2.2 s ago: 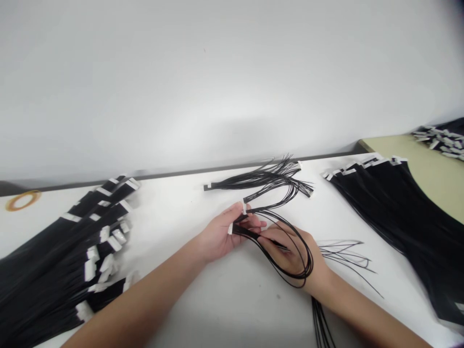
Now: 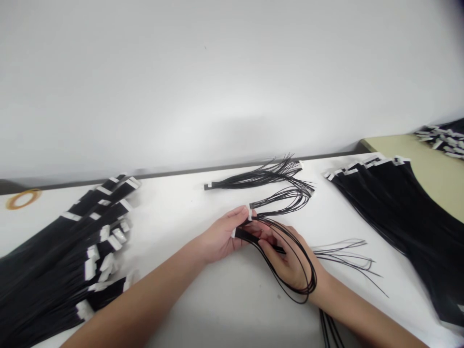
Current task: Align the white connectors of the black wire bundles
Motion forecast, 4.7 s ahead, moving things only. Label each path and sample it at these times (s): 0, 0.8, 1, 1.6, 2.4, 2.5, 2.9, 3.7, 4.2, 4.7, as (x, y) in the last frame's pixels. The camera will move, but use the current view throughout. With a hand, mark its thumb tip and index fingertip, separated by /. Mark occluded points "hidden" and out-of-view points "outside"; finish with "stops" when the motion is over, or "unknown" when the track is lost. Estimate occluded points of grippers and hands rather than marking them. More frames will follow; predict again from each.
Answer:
right hand: (265, 241)/(257, 235) (270, 236)/(267, 239) (282, 235)/(286, 237) (377, 193)/(366, 194) (302, 224)/(300, 229) (299, 225)/(297, 231) (293, 227)/(292, 233) (320, 211)/(319, 213) (384, 193)/(401, 192) (368, 187)/(366, 191)

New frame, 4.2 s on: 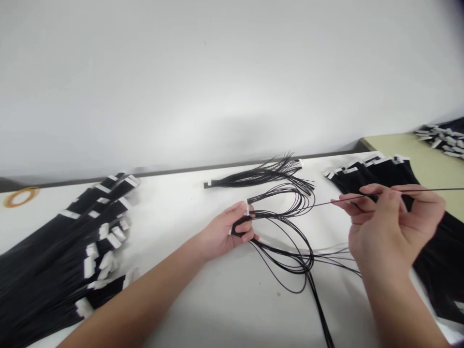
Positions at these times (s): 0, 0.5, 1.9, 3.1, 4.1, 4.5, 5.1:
looped black wire bundle with white connectors: (276, 236) (276, 235) (277, 235) (280, 242) (281, 246) (282, 246) (274, 226)
left hand: (248, 204)/(251, 215) (248, 204)/(252, 216) (251, 208)/(253, 220) (260, 220)/(255, 235) (263, 226)/(261, 241) (262, 226)/(256, 241) (236, 196)/(245, 208)
right hand: (384, 191)/(401, 190) (368, 185)/(366, 189) (305, 222)/(304, 228) (294, 230)/(285, 226) (289, 234)/(280, 235) (287, 233)/(281, 234) (298, 212)/(297, 217)

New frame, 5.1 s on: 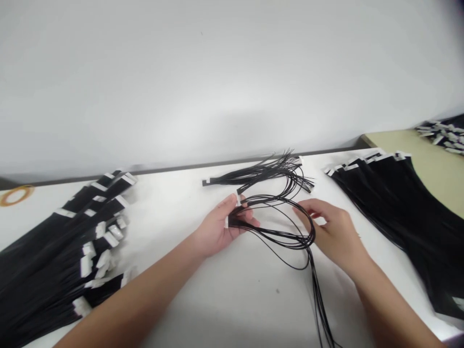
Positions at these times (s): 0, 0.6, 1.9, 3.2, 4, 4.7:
looped black wire bundle with white connectors: (274, 224) (274, 228) (275, 229) (278, 236) stops
left hand: (236, 194)/(244, 206) (240, 203)/(249, 214) (241, 199)/(251, 207) (252, 208)/(254, 221) (254, 212)/(254, 225) (254, 213)/(253, 226)
right hand: (299, 210)/(297, 214) (268, 236)/(264, 242) (316, 244)/(310, 240) (307, 228)/(300, 223) (297, 227)/(294, 228) (299, 227)/(296, 228)

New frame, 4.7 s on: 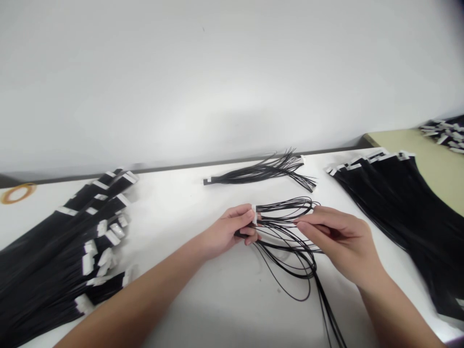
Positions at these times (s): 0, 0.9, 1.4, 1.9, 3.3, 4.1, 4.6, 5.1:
looped black wire bundle with white connectors: (281, 238) (280, 239) (281, 241) (282, 245) (276, 227) stops
left hand: (255, 212)/(254, 225) (256, 212)/(254, 225) (258, 214)/(257, 228) (263, 222)/(260, 238) (244, 199)/(251, 209) (246, 202)/(252, 211) stops
right hand: (301, 226)/(298, 228) (300, 222)/(296, 224) (300, 223)/(296, 223) (293, 234)/(281, 232) (269, 236)/(263, 236) (273, 232)/(269, 234) (271, 234)/(270, 238) (275, 230)/(269, 233)

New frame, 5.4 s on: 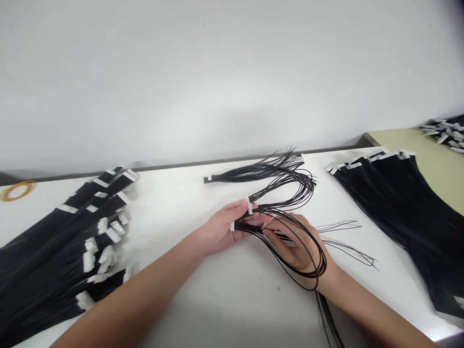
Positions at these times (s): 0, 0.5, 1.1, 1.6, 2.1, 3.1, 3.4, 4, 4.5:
looped black wire bundle with white connectors: (278, 228) (278, 228) (278, 228) (278, 229) (279, 229) (279, 233) (278, 231) (281, 234) (281, 238)
left hand: (248, 201)/(254, 209) (247, 202)/(254, 209) (247, 201)/(254, 209) (247, 202)/(255, 209) (248, 202)/(255, 210) (250, 203)/(256, 217) (251, 202)/(253, 215) (255, 206)/(257, 220) (259, 214)/(261, 226)
right hand: (277, 228)/(268, 233) (272, 229)/(270, 229) (274, 230)/(268, 230) (273, 226)/(268, 234) (272, 227)/(269, 231) (385, 187)/(376, 184) (396, 182)/(380, 184) (321, 216)/(328, 225) (301, 225)/(310, 238)

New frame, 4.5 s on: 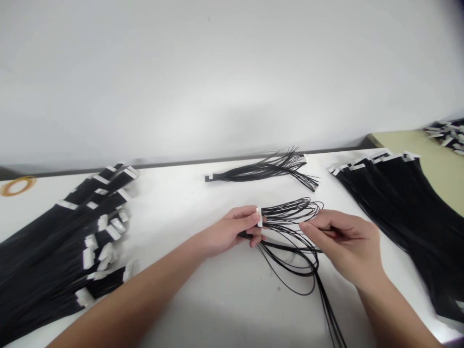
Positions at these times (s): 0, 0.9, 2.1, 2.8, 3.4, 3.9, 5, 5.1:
looped black wire bundle with white connectors: (283, 239) (285, 241) (285, 244) (280, 227) (282, 229) stops
left hand: (261, 214)/(262, 227) (263, 218)/(259, 232) (266, 224)/(261, 238) (247, 198)/(253, 209) (252, 205)/(258, 217) stops
right hand: (303, 226)/(312, 239) (299, 225)/(304, 236) (293, 232)/(290, 233) (329, 200)/(322, 204) (269, 235)/(266, 236) (272, 237)/(264, 235) (335, 231)/(328, 229) (335, 230)/(325, 222)

